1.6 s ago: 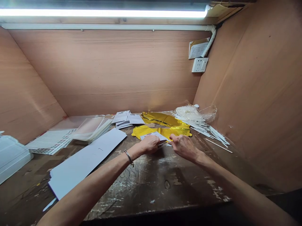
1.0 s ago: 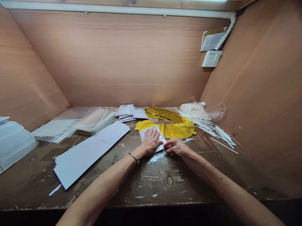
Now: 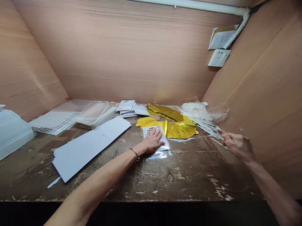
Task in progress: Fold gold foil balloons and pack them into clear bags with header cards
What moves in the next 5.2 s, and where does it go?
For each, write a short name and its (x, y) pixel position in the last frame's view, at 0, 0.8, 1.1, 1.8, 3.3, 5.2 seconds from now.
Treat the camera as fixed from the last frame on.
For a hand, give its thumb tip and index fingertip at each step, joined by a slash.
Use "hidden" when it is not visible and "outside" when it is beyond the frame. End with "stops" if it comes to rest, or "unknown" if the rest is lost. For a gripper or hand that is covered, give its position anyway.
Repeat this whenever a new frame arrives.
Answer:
bagged balloon pack with white header card: (157, 141) (155, 142) (155, 143) (155, 146) (154, 147) (127, 104)
left hand: (165, 144)/(164, 134) (153, 167)/(155, 159) (154, 168)/(155, 161) (153, 172)/(155, 162) unknown
right hand: (222, 137)/(217, 146) (174, 152)/(166, 151) (174, 159)/(168, 160) (172, 161)/(167, 164) (169, 158)/(170, 163) (130, 105)/(130, 106)

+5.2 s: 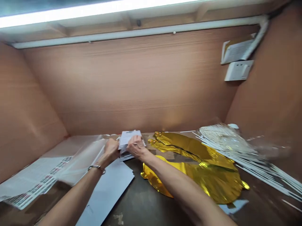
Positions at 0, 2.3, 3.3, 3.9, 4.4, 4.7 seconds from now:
gold foil balloon: hidden (175, 128) (167, 112) outside outside outside
right hand: (132, 144)/(134, 143) (242, 151)/(246, 149) unknown

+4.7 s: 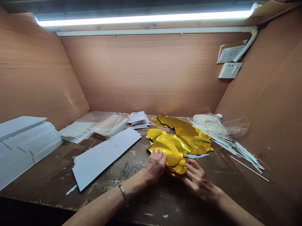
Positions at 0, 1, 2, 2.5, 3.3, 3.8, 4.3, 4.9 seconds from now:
gold foil balloon: (169, 154) (160, 154) (165, 162) (165, 160) (167, 163) (159, 153) (162, 148) (166, 155)
white folding header card: (107, 156) (107, 156) (107, 156) (107, 156) (107, 156) (108, 155) (113, 149) (146, 145)
left hand: (163, 163)/(167, 161) (164, 171)/(165, 160) (168, 183)/(169, 177) (161, 159)/(160, 156) (160, 159)/(162, 162) (137, 149)/(132, 143) (127, 149)/(128, 149) (134, 142)/(125, 136)
right hand: (183, 176)/(178, 178) (153, 150)/(155, 149) (177, 173)/(171, 172) (173, 162)/(173, 161) (174, 160)/(173, 163) (162, 150)/(168, 156) (167, 144)/(170, 148) (172, 153)/(176, 158)

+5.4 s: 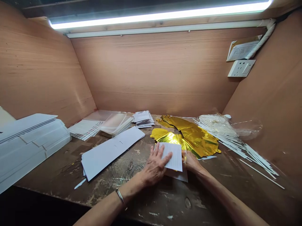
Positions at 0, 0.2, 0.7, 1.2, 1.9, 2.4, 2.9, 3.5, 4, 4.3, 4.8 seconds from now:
white folding header card: (171, 158) (171, 161) (170, 161) (171, 162) (171, 163) (169, 161) (162, 161) (162, 146) (162, 134) (161, 128) (173, 137)
clear plastic bag: hidden hidden hidden hidden hidden hidden hidden (115, 123) (119, 117) (146, 137) (158, 151)
left hand: (168, 167)/(170, 152) (178, 184)/(175, 158) (175, 179)/(173, 157) (180, 187)/(175, 157) (178, 183)/(174, 158) (161, 153)/(160, 155) (151, 143)/(151, 145) (117, 124)/(117, 122) (119, 117)/(121, 116) (152, 141)/(157, 136) (160, 144)/(160, 145)
right hand: (177, 157)/(178, 160) (177, 157)/(177, 161) (179, 157)/(176, 161) (178, 159)/(175, 160) (176, 153)/(175, 152) (175, 160)/(174, 151) (168, 152)/(167, 155) unknown

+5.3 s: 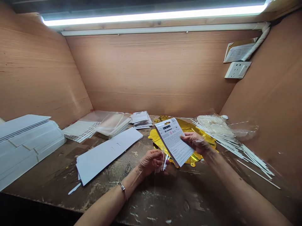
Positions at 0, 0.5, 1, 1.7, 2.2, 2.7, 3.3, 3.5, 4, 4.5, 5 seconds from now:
white folding header card: (175, 141) (177, 140) (175, 186) (169, 169) (171, 168) (167, 153) (166, 153) (165, 151) (164, 149) (160, 152) (159, 150)
clear plastic bag: (159, 156) (160, 159) (151, 151) (146, 137) (158, 142) (171, 131) (166, 151) (165, 151) (164, 150) (161, 157) (160, 153)
right hand: (180, 137)/(176, 136) (185, 138)/(180, 137) (179, 172)/(178, 175) (177, 159)/(174, 162) (177, 159)/(175, 162) (179, 153)/(177, 143) (175, 152)/(171, 151) (172, 156)/(171, 160) (171, 157)/(168, 160) (197, 143)/(196, 142) (231, 145)/(230, 147)

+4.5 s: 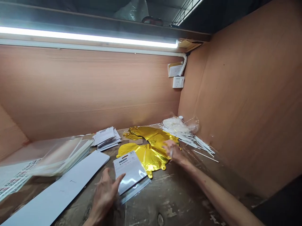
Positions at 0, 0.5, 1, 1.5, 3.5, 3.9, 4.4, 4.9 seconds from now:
white folding header card: (129, 171) (128, 168) (127, 160) hidden (130, 170) (127, 176) (126, 176) (124, 175)
clear plastic bag: (131, 176) (130, 172) (128, 160) hidden (132, 174) (127, 177) (126, 177) (124, 175)
white plastic straw: hidden (185, 139) (171, 140) (148, 159) hidden hidden hidden hidden
left hand: (124, 174)/(114, 169) (129, 184)/(131, 178) (130, 170)/(132, 172) unknown
right hand: (163, 147)/(162, 147) (188, 140)/(188, 141) (181, 146)/(183, 150) (156, 161)/(159, 165) (176, 155)/(171, 155) (144, 185)/(144, 188) (142, 177)/(142, 172) (139, 174)/(143, 171)

